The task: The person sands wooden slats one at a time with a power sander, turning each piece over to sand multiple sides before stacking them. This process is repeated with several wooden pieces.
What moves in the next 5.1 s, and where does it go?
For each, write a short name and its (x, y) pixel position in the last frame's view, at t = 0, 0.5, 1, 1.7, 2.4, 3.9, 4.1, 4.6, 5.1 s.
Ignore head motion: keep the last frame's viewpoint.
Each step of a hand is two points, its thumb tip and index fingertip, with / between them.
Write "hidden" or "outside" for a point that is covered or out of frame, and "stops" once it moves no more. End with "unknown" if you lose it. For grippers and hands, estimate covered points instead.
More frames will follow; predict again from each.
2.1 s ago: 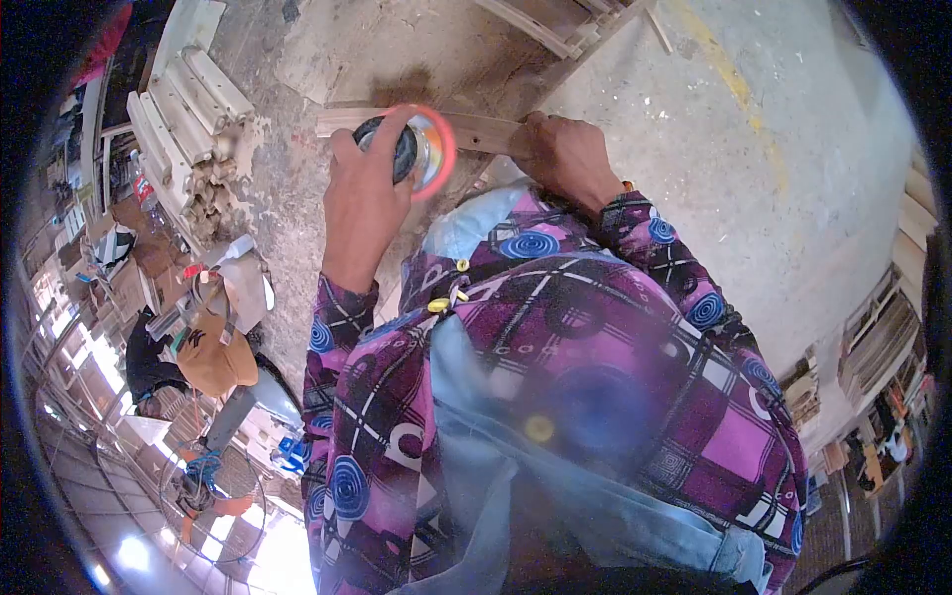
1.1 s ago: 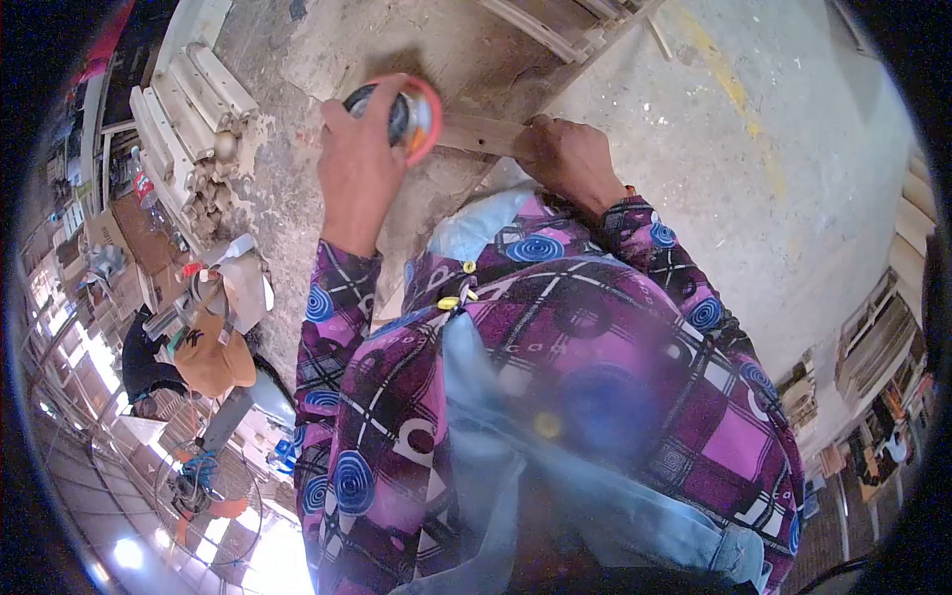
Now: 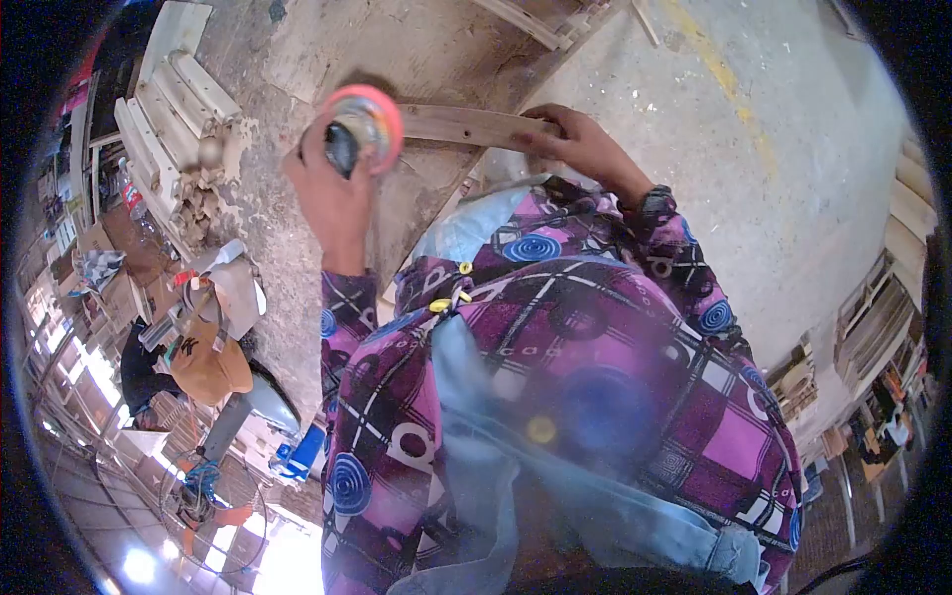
power sander with orange disc: (357, 134) (495, 131) (321, 135) (314, 137) (309, 169) (290, 218) (285, 223) stops
curved wooden slat: (443, 123) (421, 132) (415, 132) (444, 123) (433, 123) outside outside outside outside
left hand: (367, 150)/(325, 115) (488, 170)/(516, 107) (327, 154)/(311, 104) (330, 158)/(309, 117) (328, 184)/(300, 141) (304, 233)/(258, 204) (299, 234)/(252, 208) (298, 239)/(252, 214) (299, 237)/(259, 209)
right hand: (522, 137)/(522, 123) (584, 79)/(514, 121) (507, 128)/(504, 134) (540, 129)/(530, 135) (503, 168)/(527, 130) (483, 12)/outside outside outside outside

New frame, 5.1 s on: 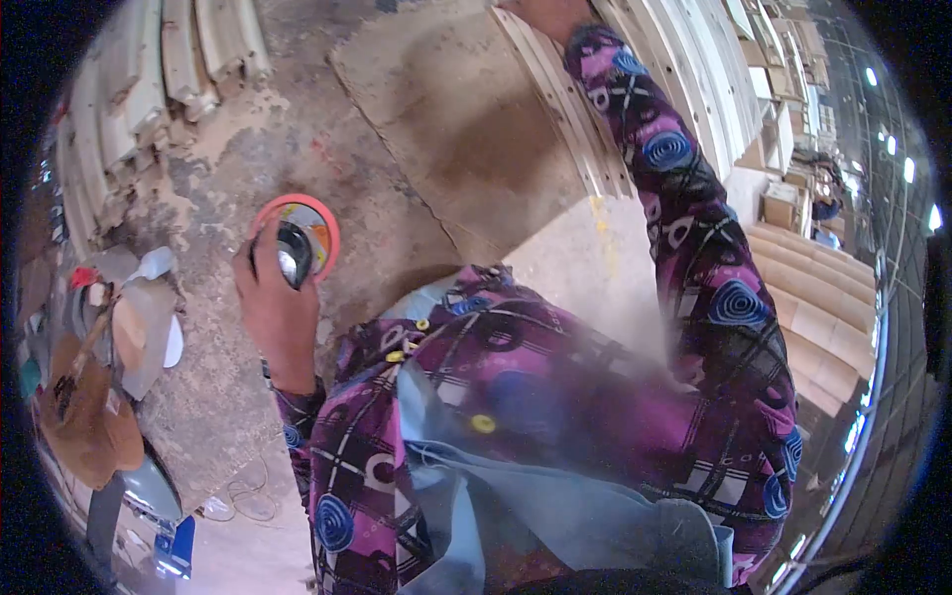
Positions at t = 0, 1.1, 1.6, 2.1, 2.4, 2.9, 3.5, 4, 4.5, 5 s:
power sander with orange disc: (293, 245) (283, 251) (271, 251) (289, 256) (307, 250) (474, 162) (455, 155) (450, 167) (452, 169) (467, 165)
curved pale wooden slat: hidden hidden (209, 3) (296, 13) (462, 140) (481, 183) stops
left hand: (303, 269)/(275, 215) (303, 281)/(272, 224) (295, 278)/(271, 231) (312, 276)/(275, 228) (312, 273)/(280, 220) (470, 178)/(477, 121) (450, 166)/(461, 111) (445, 181)/(455, 124) (446, 185)/(457, 125) (459, 181)/(475, 126)
right hand: (505, 7)/outside (451, 121)/(459, 114) (216, 69)/(232, 23) (356, 84)/(383, 62) (516, 233)/(532, 206) (532, 255)/(544, 236) (532, 260)/(539, 239) (533, 255)/(537, 238) stops

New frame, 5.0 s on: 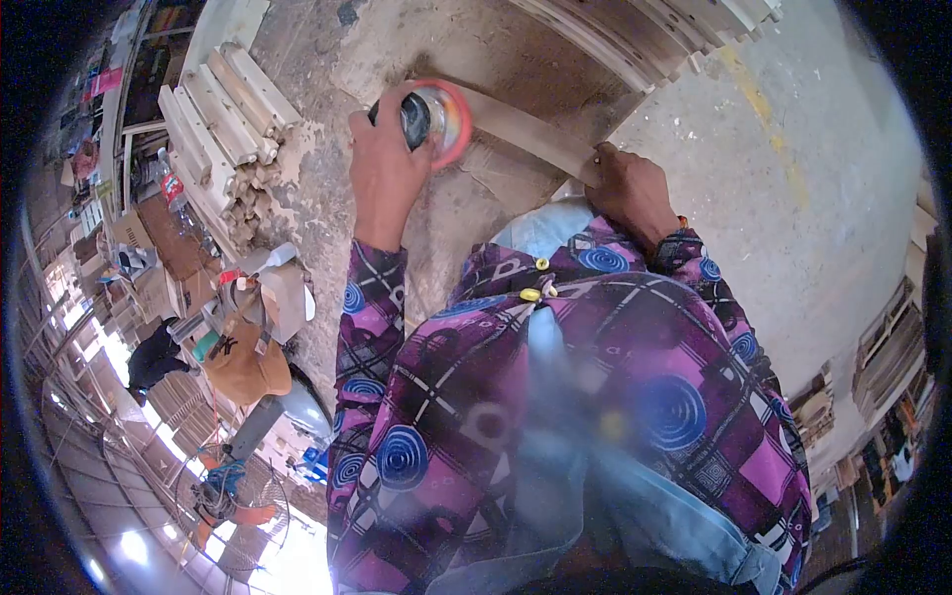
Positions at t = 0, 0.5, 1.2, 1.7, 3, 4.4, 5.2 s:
power sander with orange disc: (425, 122) (428, 108) (423, 75) (432, 79) (405, 150) (421, 151) (392, 140)
left hand: (430, 137)/(408, 87) (432, 124)/(405, 76) (430, 86)/(398, 41) (437, 94)/(409, 44) (411, 162)/(377, 116) (425, 167)/(399, 120) (402, 151)/(375, 109)

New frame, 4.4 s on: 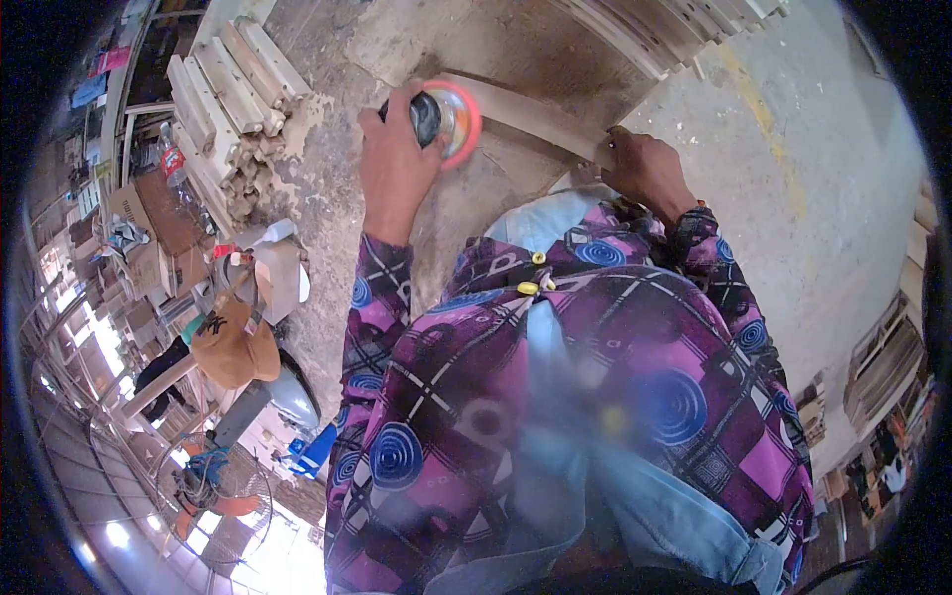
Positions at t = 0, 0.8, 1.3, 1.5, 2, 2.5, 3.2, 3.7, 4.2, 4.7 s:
power sander with orange disc: (436, 122) (409, 106) (366, 191) (355, 189) (325, 229) stops
curved pale wooden slat: (521, 113) (517, 111) (447, 112) (403, 122) (400, 160) (429, 137) (466, 126) (447, 132) (541, 113) (541, 29)
left hand: (439, 137)/(417, 88) (416, 120)/(394, 76) (355, 218)/(306, 189) (326, 214)/(261, 208) (255, 194)/(270, 170) (269, 207)/(285, 187) (300, 191)/(305, 161) (271, 189)/(301, 147) (483, 98)/(489, 72) (500, 16)/(505, 14)
right hand: (607, 168)/(611, 141) (607, 166)/(612, 145) (547, 172)/(560, 131) (508, 174)/(521, 128) (552, 170)/(547, 145) (568, 112)/(551, 96) (630, 67)/(596, 40) (603, 120)/(585, 111) (627, 185)/(614, 167) (658, 114)/(643, 95)

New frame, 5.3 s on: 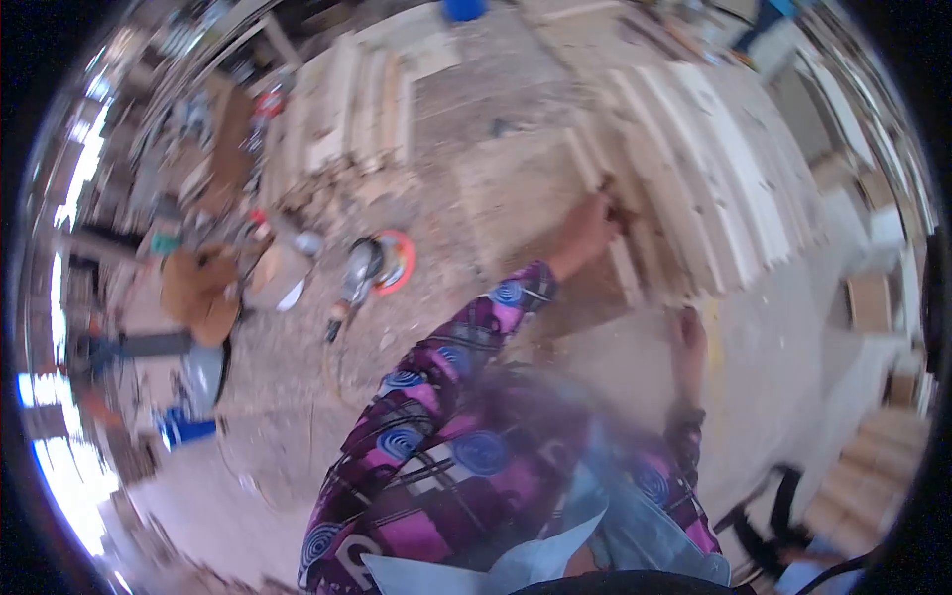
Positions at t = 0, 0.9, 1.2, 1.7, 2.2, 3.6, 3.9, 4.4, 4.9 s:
power sander with orange disc: (376, 262) (376, 262) (376, 262) (376, 262) (376, 262) (535, 297) (505, 251) (515, 275) (512, 274)
curved wooden slat with knotted end: hidden (391, 114) (395, 118) (455, 191) (531, 262) (536, 284) stops
left hand: (618, 216)/(598, 186) (340, 350)/(341, 317) (302, 354)/(304, 324) (385, 349)/(405, 317) (510, 253)/(500, 224) (533, 312)/(553, 269) (518, 276)/(535, 234) (528, 298)/(546, 256) (526, 298)/(541, 254)
right hand: (667, 315)/(665, 312) (404, 163)/(415, 154) (408, 147)/(415, 149) (494, 260)/(483, 249) (584, 356)/(567, 333) (578, 333)/(563, 336) stops

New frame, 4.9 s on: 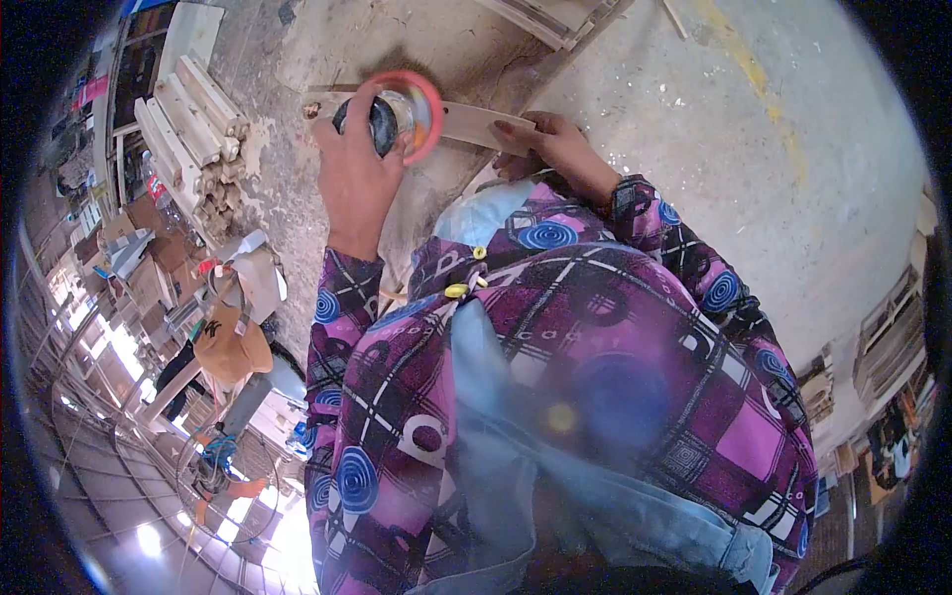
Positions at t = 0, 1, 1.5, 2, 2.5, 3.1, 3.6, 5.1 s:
power sander with orange disc: (390, 119) (358, 114) (432, 118) (384, 117) (376, 132) (383, 138) (309, 167) (423, 99)
left hand: (404, 137)/(369, 86) (368, 131)/(337, 84) (429, 151)/(437, 90) (386, 142)/(377, 85) (386, 153)/(369, 101) (386, 162)/(375, 108) (310, 187)/(267, 146) (415, 117)/(384, 71)
right hand: (499, 128)/(500, 137) (499, 123)/(501, 133) (538, 80)/(497, 113) (504, 114)/(497, 129) (501, 118)/(503, 128) (501, 115)/(502, 126) (499, 137)/(511, 112) (505, 159)/(517, 116)

